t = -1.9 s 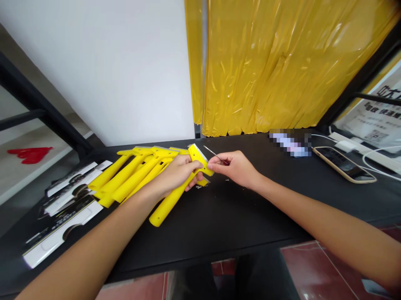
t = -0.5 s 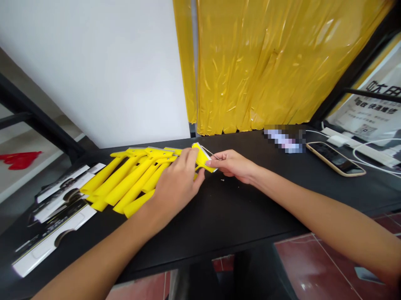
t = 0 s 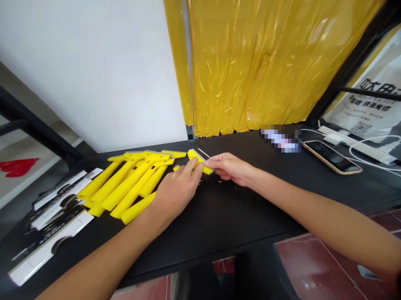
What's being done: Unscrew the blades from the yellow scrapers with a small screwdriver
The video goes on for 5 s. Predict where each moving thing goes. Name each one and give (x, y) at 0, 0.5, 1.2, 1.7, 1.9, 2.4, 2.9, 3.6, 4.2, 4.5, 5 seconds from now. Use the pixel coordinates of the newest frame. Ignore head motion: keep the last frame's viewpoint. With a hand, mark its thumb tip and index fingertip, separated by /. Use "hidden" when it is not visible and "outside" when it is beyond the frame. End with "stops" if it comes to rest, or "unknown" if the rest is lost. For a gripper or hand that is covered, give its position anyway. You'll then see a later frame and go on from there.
yellow scraper: (175, 179) (170, 180) (173, 188) (173, 189) (173, 190) (174, 189) (177, 189) (179, 197) (180, 196) (182, 198) (184, 205)
small screwdriver: (212, 159) (216, 152) (239, 167) (237, 170) (236, 170) (234, 167) (231, 149) (224, 141) (217, 174) (221, 175) (221, 155)
small silver screw: hidden (219, 183) (219, 183) (219, 183) (219, 183) (216, 181) (207, 161) (224, 202) (224, 202) (224, 201) (209, 181)
left hand: (195, 176)/(202, 168) (193, 171)/(197, 167) (189, 159)/(184, 161) (189, 160)/(182, 165) (191, 161)/(182, 166) (191, 162)/(183, 165) (193, 164)/(188, 167) (196, 169)/(193, 173) (197, 169)/(192, 173) (199, 171)/(194, 176) (202, 175)/(201, 178)
right hand: (201, 165)/(209, 169) (208, 145)/(205, 158) (240, 169)/(241, 167) (236, 173)/(241, 172) (236, 172)/(241, 171) (234, 171)/(237, 170) (231, 147)/(229, 148) (225, 133)/(224, 138) (212, 178)/(216, 179) (215, 174)/(221, 177) (218, 149)/(219, 157)

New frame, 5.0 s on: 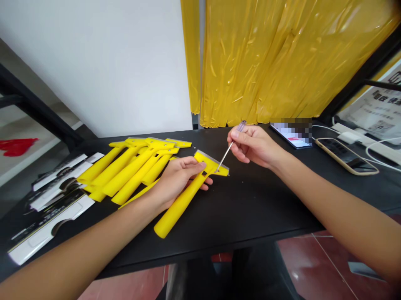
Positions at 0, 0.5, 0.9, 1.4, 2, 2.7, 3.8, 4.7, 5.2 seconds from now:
yellow scraper: (188, 194) (190, 195) (190, 194) (190, 195) (189, 195) (191, 199) (187, 202) (188, 197) (177, 185)
small screwdriver: (232, 144) (222, 144) (222, 145) (226, 144) (227, 146) (234, 157) (223, 157) (223, 156) (222, 148)
small silver screw: (217, 172) (206, 163) (205, 162) (206, 162) (206, 163) hidden hidden hidden hidden
left hand: (209, 164)/(207, 168) (213, 168)/(212, 171) (213, 165)/(212, 171) (212, 165)/(211, 172) (212, 166)/(211, 171) (218, 168)/(209, 174) (213, 169)/(209, 175) (209, 168)/(203, 171) (196, 154)/(189, 157)
right hand: (229, 137)/(229, 146) (223, 133)/(222, 143) (222, 136)/(220, 144) (224, 137)/(225, 143) (222, 150)/(224, 150) (217, 153)/(242, 165) (216, 165)/(218, 161) (217, 161)/(229, 158) (222, 154)/(228, 149)

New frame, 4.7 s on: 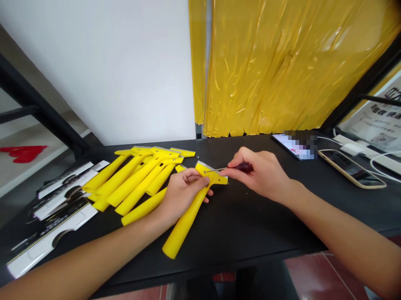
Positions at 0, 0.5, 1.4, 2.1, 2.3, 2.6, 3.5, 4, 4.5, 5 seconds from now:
yellow scraper: (193, 208) (183, 196) (174, 180) (172, 181) (172, 181) (170, 181) (175, 190) (176, 191) (175, 193) (173, 180)
small screwdriver: (229, 167) (228, 160) (217, 170) (218, 166) (218, 166) (217, 166) (222, 163) (222, 161) (224, 158) (215, 172)
left hand: (214, 179)/(209, 181) (203, 165)/(195, 168) (191, 165)/(197, 156) (191, 166)/(196, 156) (191, 166)/(194, 159) (190, 165)/(192, 160) (196, 162)/(187, 163) (199, 164)/(188, 164) (198, 164)/(188, 164) (187, 154)/(183, 158)
right hand: (223, 173)/(235, 170) (229, 166)/(233, 161) (214, 170)/(214, 181) (214, 169)/(217, 170) (216, 166)/(216, 173) (214, 169)/(215, 167) (221, 170)/(222, 164) (222, 165)/(223, 162) (225, 156)/(226, 166) (212, 175)/(211, 170)

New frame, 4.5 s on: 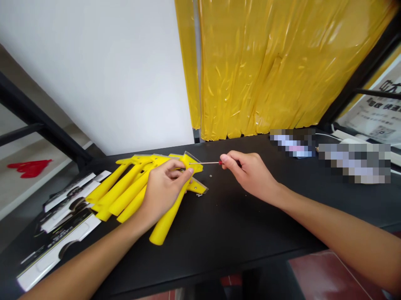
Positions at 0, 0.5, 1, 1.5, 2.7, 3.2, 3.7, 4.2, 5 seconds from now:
yellow scraper: (175, 199) (173, 186) (172, 185) (177, 192) (175, 208) (180, 219) (182, 223) (182, 224) (187, 209)
small screwdriver: (221, 163) (214, 176) (214, 175) (222, 174) (224, 174) (218, 192) (216, 198) (216, 198) (215, 167)
left hand: (195, 170)/(187, 170) (185, 160)/(181, 164) (186, 159)/(185, 164) (196, 167)/(195, 172) (200, 171)/(199, 182) (214, 186)/(213, 193) (220, 196)/(220, 192) (218, 196)/(218, 194) (211, 202)/(209, 171)
right hand: (221, 160)/(224, 170) (212, 179)/(211, 174) (214, 177)/(212, 178) (215, 172)/(214, 170) (214, 174)/(214, 173) (212, 180)/(211, 178) (211, 185)/(209, 185) (215, 184)/(208, 189) (208, 184)/(219, 183)

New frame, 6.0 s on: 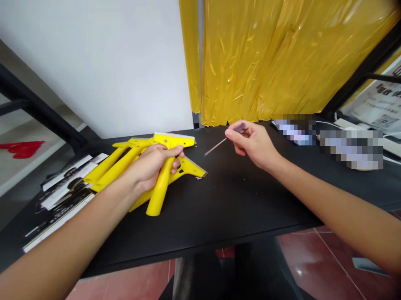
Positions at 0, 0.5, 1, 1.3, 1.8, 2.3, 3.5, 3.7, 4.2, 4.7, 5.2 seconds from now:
yellow scraper: (164, 173) (167, 175) (166, 175) (167, 178) (174, 194) (174, 198) (173, 195) (172, 194) (173, 192) (170, 185) (167, 187)
small screwdriver: (226, 138) (214, 162) (215, 162) (218, 154) (229, 136) (228, 139) (230, 140) (228, 142) (227, 149) (222, 153) (220, 149)
small silver screw: (198, 178) (198, 178) (198, 178) (199, 174) (199, 155) (200, 157) (199, 158) (197, 157) (196, 158) (192, 150) (189, 148)
left hand: (187, 148)/(183, 157) (185, 151)/(182, 155) (188, 150)/(182, 156) (190, 153)/(184, 160) (199, 162)/(198, 166) (200, 165)/(200, 168) (202, 161)/(194, 172) (202, 161)/(194, 171) (201, 159)/(194, 171) (194, 156)/(189, 175) (188, 152)/(182, 174)
right hand: (226, 132)/(229, 136) (210, 162)/(210, 164) (211, 162)/(210, 164) (219, 148)/(217, 153) (240, 125)/(233, 131) (237, 128)/(230, 134) (239, 129)/(232, 137) (237, 134)/(231, 141) (230, 150)/(226, 152) (218, 160)/(231, 156) (218, 156)/(224, 150)

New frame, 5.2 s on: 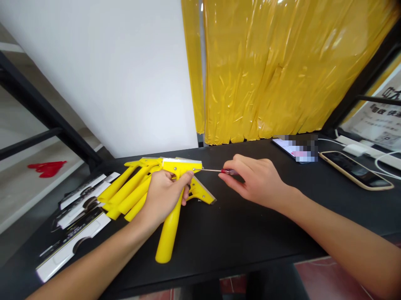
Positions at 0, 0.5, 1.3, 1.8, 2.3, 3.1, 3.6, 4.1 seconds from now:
yellow scraper: (174, 208) (171, 203) (169, 193) (169, 194) (170, 193) (177, 196) (174, 194) (173, 192)
left hand: (194, 173)/(188, 194) (191, 171)/(184, 194) (189, 172)/(192, 165) (190, 171)/(192, 166) (191, 172)/(192, 164) (199, 178)/(195, 161) (195, 175)/(193, 161) (193, 173)/(188, 159)
right hand: (221, 177)/(227, 172) (221, 175)/(229, 175) (217, 175)/(219, 183) (216, 174)/(219, 176) (214, 175)/(220, 178) (218, 170)/(217, 177) (215, 173)/(214, 180) (216, 169)/(213, 178)

